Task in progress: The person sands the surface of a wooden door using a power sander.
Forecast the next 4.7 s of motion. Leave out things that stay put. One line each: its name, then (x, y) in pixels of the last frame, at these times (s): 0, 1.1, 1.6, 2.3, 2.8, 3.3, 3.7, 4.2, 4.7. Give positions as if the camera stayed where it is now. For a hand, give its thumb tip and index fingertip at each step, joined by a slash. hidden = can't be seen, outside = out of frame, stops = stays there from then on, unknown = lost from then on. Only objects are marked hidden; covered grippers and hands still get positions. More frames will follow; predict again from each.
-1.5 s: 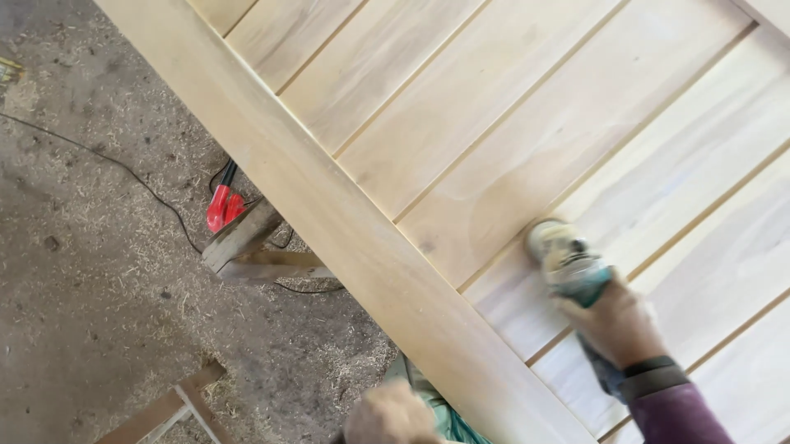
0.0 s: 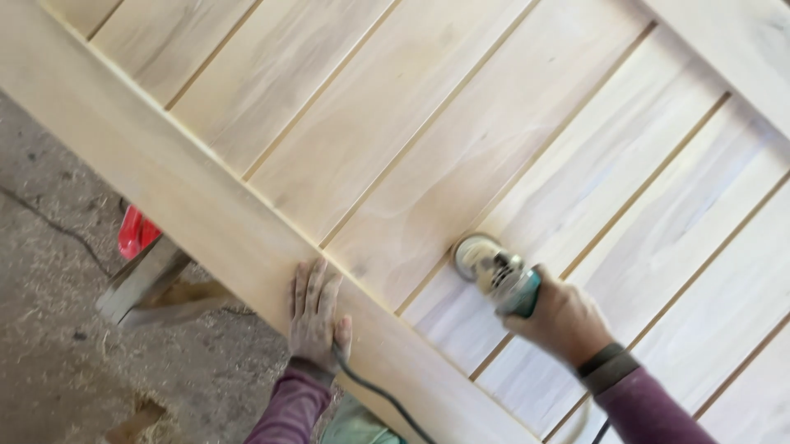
teal corded power sander: (513, 286) (738, 108) (777, 158) (686, 263) (536, 342) (533, 387) (480, 363) (528, 381) (630, 274)
right hand: (509, 315)/(527, 285) (703, 115)/(725, 117) (744, 160)/(761, 163) (657, 271)/(682, 257) (526, 367)/(550, 342) (529, 414)/(544, 374) (479, 393)/(496, 359) (524, 406)/(541, 373) (607, 290)/(625, 266)

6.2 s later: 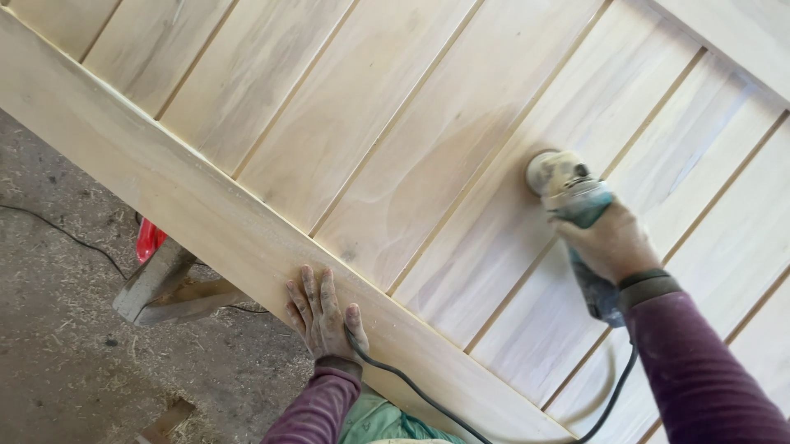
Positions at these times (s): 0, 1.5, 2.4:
teal corded power sander: (580, 215) (487, 292) (653, 76)
left hand: (355, 303)/(326, 268) (409, 340)/(388, 282) (430, 292)/(436, 285)
right hand: (553, 229)/(574, 214) (492, 316)/(507, 277) (623, 92)/(644, 87)

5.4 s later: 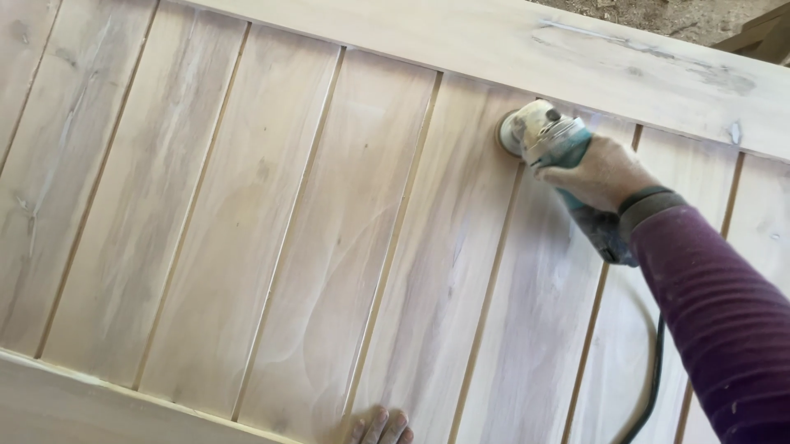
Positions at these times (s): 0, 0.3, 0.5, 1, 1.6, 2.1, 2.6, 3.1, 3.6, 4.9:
teal corded power sander: (563, 158) (538, 252) (523, 312) (482, 422) outside outside outside outside (605, 397) (583, 294)
right hand: (541, 178)/(558, 166) (523, 275)/(532, 246) (511, 341)/(528, 304) outside/(501, 417) outside/(521, 438) outside outside outside (598, 429)/(611, 387) (568, 315)/(576, 284)

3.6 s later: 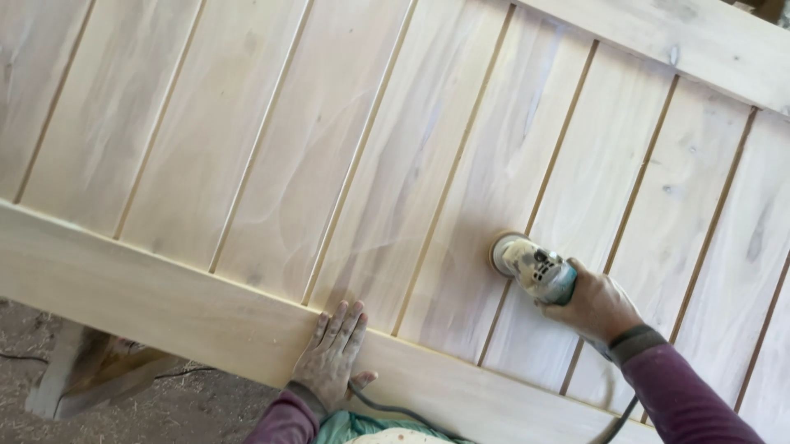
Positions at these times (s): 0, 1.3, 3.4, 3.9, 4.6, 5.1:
teal corded power sander: (552, 280) (542, 185) (553, 38) (600, 82) (512, 96) (465, 196)
right hand: (542, 305)/(558, 273) (526, 202)/(537, 180) (536, 55)/(555, 52) (577, 92)/(595, 91) (496, 115)/(512, 103) (460, 222)/(476, 195)

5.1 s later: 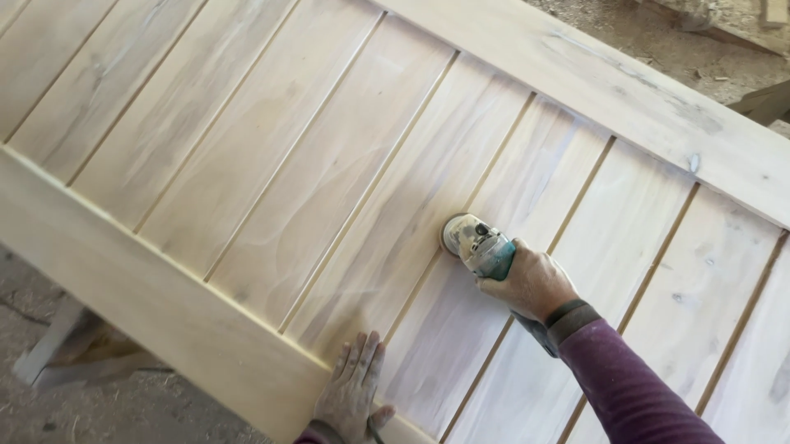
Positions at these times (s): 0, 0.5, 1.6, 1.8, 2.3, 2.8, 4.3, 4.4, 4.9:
teal corded power sander: (494, 259) (429, 349) (571, 227) (584, 201) (625, 162) (553, 235) (632, 161) (646, 167) (566, 284)
left hand: (397, 408)/(377, 345) (348, 402)/(307, 349) (421, 419)/(413, 360) (417, 385)/(416, 356) (408, 367)/(417, 353) (409, 387)/(414, 351) (413, 369)/(424, 345) (416, 374)/(425, 342) (425, 399)/(416, 341)
right hand: (483, 284)/(505, 261) (434, 375)/(450, 345) (553, 247)/(575, 233) (567, 215)/(587, 210) (601, 172)/(621, 171) (541, 252)/(557, 235) (611, 171)/(626, 167) (620, 177)/(638, 177) (553, 302)/(571, 281)

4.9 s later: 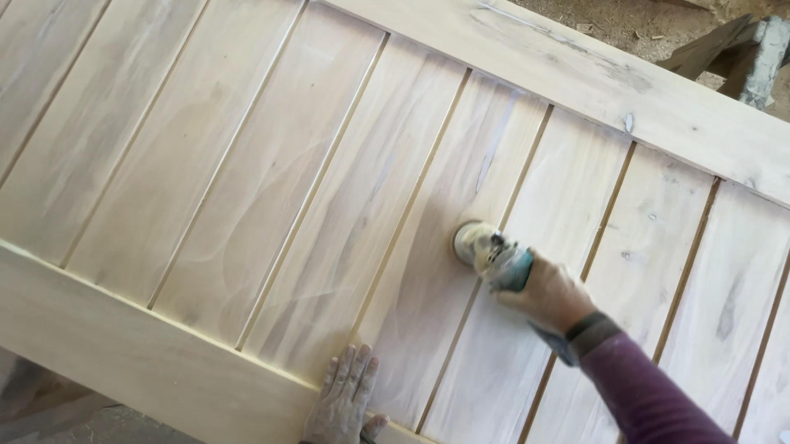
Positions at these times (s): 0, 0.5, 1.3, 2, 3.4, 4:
teal corded power sander: (509, 270) (439, 406) (443, 314) (433, 401) (370, 391) (456, 221)
left hand: (388, 415)/(370, 357) (335, 423)/(303, 370) (352, 443)/(297, 382) outside/(286, 390) outside/(283, 391) (369, 434)/(327, 379)
right hand: (498, 292)/(513, 266) (450, 434)/(454, 390) (439, 342)/(453, 308) (446, 424)/(439, 384) (380, 417)/(382, 374) (443, 247)/(459, 223)

